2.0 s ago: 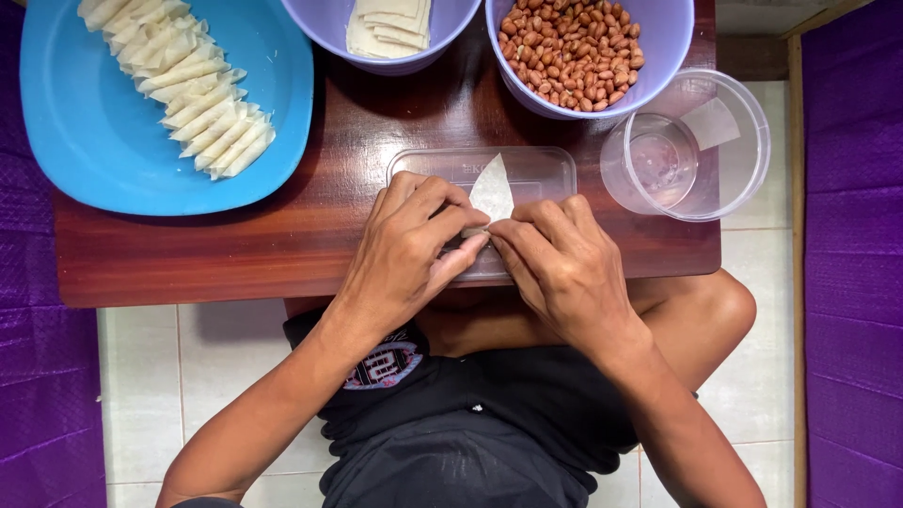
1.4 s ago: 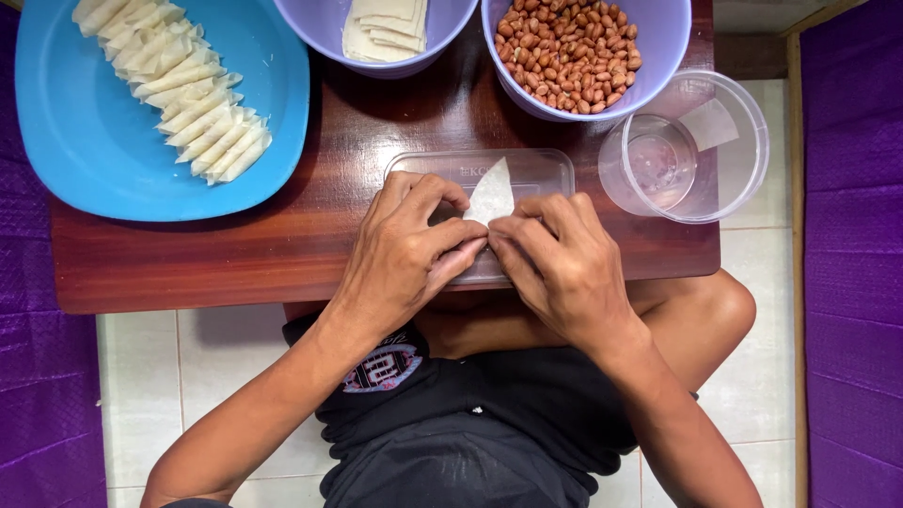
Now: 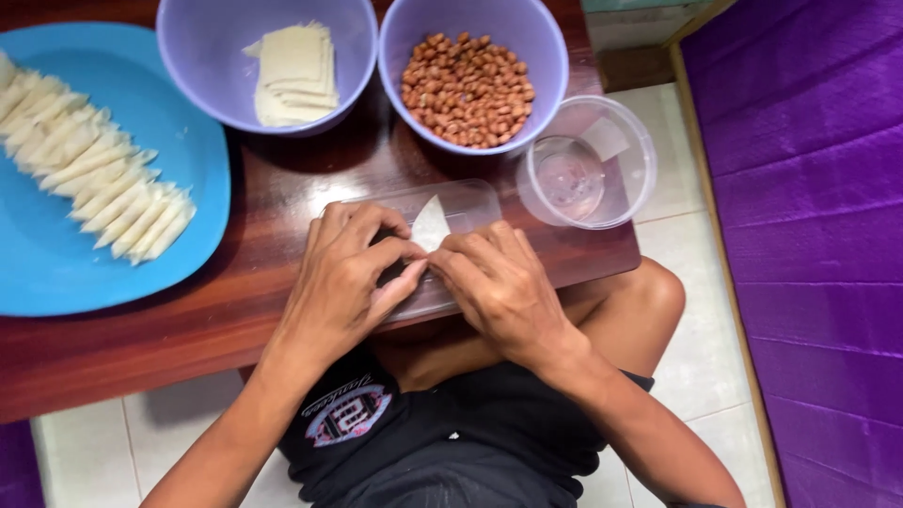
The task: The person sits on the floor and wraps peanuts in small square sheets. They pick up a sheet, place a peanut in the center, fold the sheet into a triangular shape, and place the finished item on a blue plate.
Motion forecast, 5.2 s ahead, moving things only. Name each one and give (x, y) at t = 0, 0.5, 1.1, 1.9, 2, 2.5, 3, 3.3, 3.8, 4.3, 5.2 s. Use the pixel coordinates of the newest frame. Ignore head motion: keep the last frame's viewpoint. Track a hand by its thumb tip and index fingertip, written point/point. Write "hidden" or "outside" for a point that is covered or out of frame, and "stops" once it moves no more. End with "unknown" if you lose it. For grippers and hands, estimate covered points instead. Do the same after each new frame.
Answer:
small white wrapper sheet: (430, 230) (431, 233) (416, 227) (416, 227) (417, 229) (418, 227) (414, 223) (413, 224) (414, 225) (418, 249) (428, 275)
left hand: (419, 271)/(416, 258) (422, 267)/(419, 254) (415, 264)/(407, 254) (416, 264)/(410, 248) (414, 260)/(410, 249) (414, 258)/(410, 242) (413, 248)/(407, 245) (411, 247)/(405, 244) (412, 248)/(408, 237) (426, 281)/(407, 228) (443, 300)/(431, 285)
right hand: (436, 268)/(433, 254) (431, 261)/(433, 254) (429, 260)/(422, 244) (428, 257)/(420, 243) (429, 256)/(423, 241) (427, 253)/(419, 239) (423, 240)/(421, 242) (425, 244)/(421, 245) (424, 240)/(421, 236) (429, 254)/(419, 248) (443, 298)/(425, 274)

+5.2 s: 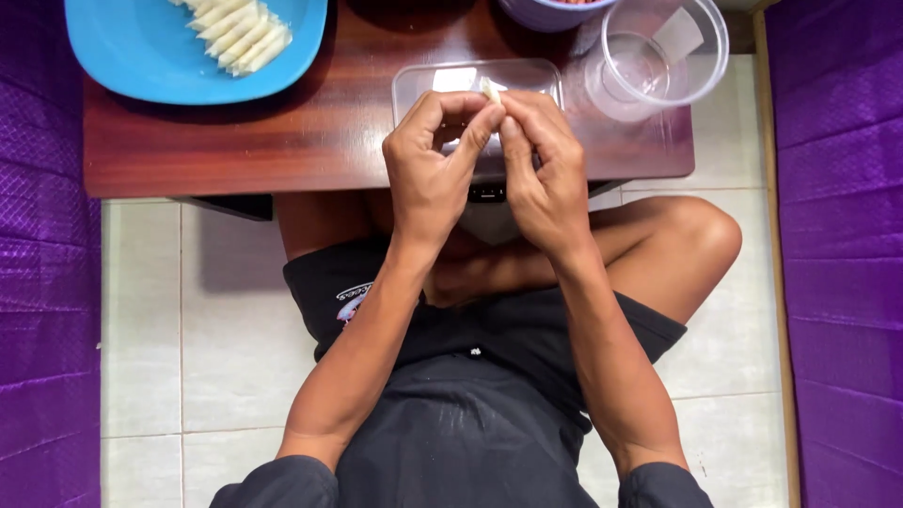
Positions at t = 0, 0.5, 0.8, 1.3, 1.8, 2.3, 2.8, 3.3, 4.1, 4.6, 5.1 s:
small white wrapper sheet: (491, 93) (484, 101) (490, 105) (506, 106) (500, 109) (503, 92) (495, 73) (450, 63) outside outside outside
left hand: (502, 116)/(491, 106) (494, 126)/(489, 119) (499, 130)/(495, 121) (501, 130)/(504, 117) (500, 123)/(496, 117) (501, 103)/(495, 91) (502, 80)/(485, 57) (455, 78)/(442, 58) outside outside outside
right hand: (500, 125)/(488, 98) (493, 133)/(488, 112) (499, 136)/(490, 115) (510, 131)/(507, 117) (508, 122)/(500, 112) (514, 92)/(503, 89) (503, 81)/(488, 83) (464, 76)/(453, 76) outside outside outside

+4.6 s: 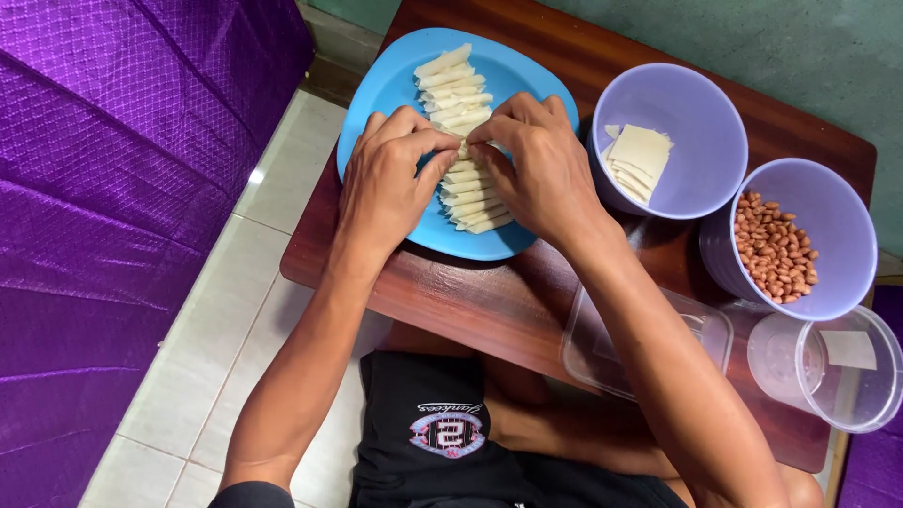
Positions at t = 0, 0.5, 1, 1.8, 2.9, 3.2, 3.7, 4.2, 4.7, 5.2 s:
left hand: (451, 149)/(458, 146) (458, 149)/(461, 143) (687, 182)/(696, 174) (619, 189)/(634, 164) (624, 197)/(637, 168) (616, 214)/(647, 163) (613, 200)/(620, 192) (622, 194)/(615, 194) (624, 192)/(613, 195) (595, 209)/(609, 196)
right hand: (483, 149)/(480, 146) (503, 149)/(496, 148) (728, 253)/(736, 226) (679, 254)/(674, 244) (685, 253)/(678, 241) (684, 255)/(677, 243) stops

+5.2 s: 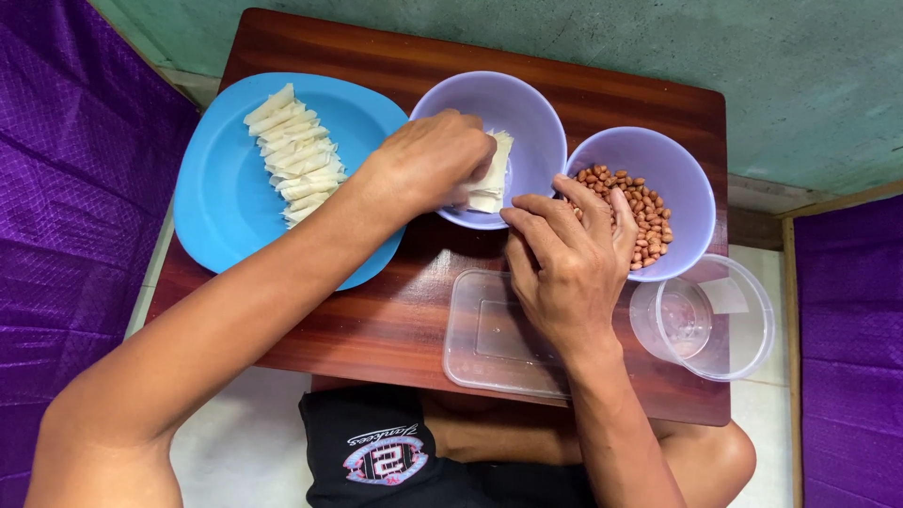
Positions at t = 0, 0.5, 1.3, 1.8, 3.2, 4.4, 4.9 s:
small white wrapper sheet: hidden (487, 161) (514, 253) (526, 334) (528, 319) (513, 335) (513, 335)
left hand: (458, 197)/(466, 181) (457, 183)/(459, 185) (485, 258)/(495, 245) (519, 326)/(526, 320) (516, 304)/(531, 297) (559, 180)/(577, 146) (557, 179)/(578, 145)
right hand: (515, 220)/(503, 214) (516, 223)/(503, 215) (568, 255)/(561, 193) (550, 327)/(565, 302) (535, 340)/(535, 328) (586, 227)/(578, 211) (602, 217)/(607, 195)

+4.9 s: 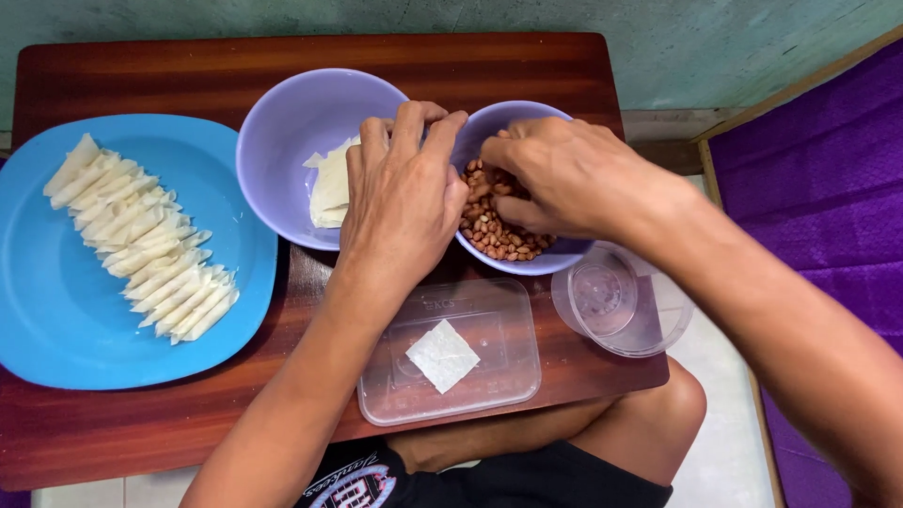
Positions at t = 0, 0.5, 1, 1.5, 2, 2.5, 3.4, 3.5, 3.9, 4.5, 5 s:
left hand: (442, 174)/(457, 127) (441, 176)/(454, 121) (440, 173)/(451, 117) (440, 175)/(452, 117) (440, 176)/(453, 118) (439, 174)/(453, 119) (441, 178)/(455, 119) (440, 179)/(454, 120) (442, 180)/(456, 125) (439, 183)/(451, 131) (452, 353)/(466, 341)
right hand: (504, 201)/(507, 172) (516, 205)/(482, 191) (479, 170)/(520, 172) (550, 182)/(521, 171) (537, 207)/(522, 193) (538, 207)/(522, 195) (533, 217)/(524, 212) (529, 221)/(521, 212) (521, 206)/(528, 209) (527, 222)/(529, 214) (472, 384)/(474, 370)

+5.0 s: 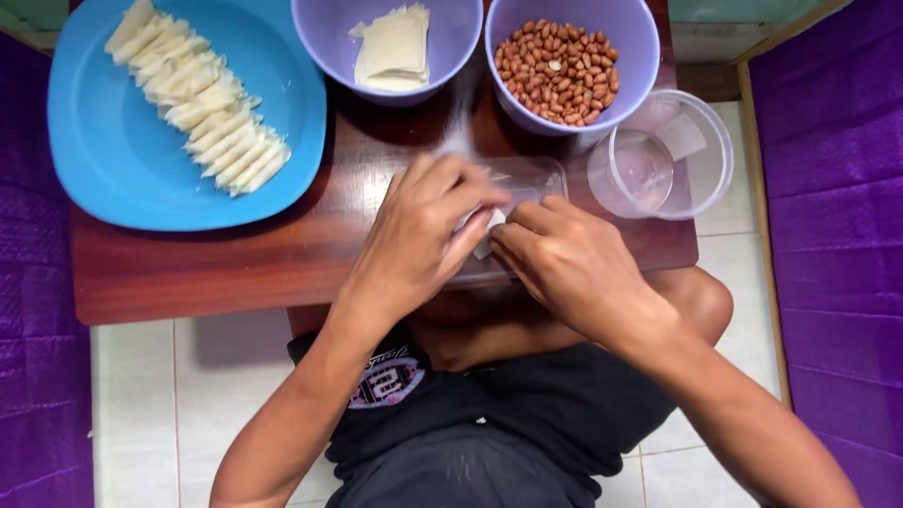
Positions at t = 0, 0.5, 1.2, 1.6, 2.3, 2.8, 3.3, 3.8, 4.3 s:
small white wrapper sheet: (490, 231) (482, 211) (480, 213) (479, 212) (478, 213) (477, 212) (470, 210) stops
left hand: (487, 217)/(503, 202) (480, 240)/(480, 236) (470, 241)/(476, 238) (470, 240)/(475, 237) (474, 240)/(473, 238) (473, 241)/(470, 237) (471, 240)/(471, 233) (470, 235)/(466, 232) (470, 234)/(464, 230)
right hand: (504, 255)/(507, 243) (491, 238)/(496, 235) (492, 238)/(490, 232) (488, 234)/(484, 231) (482, 238)/(482, 238) (482, 240)/(478, 241) (477, 235)/(483, 234) stops

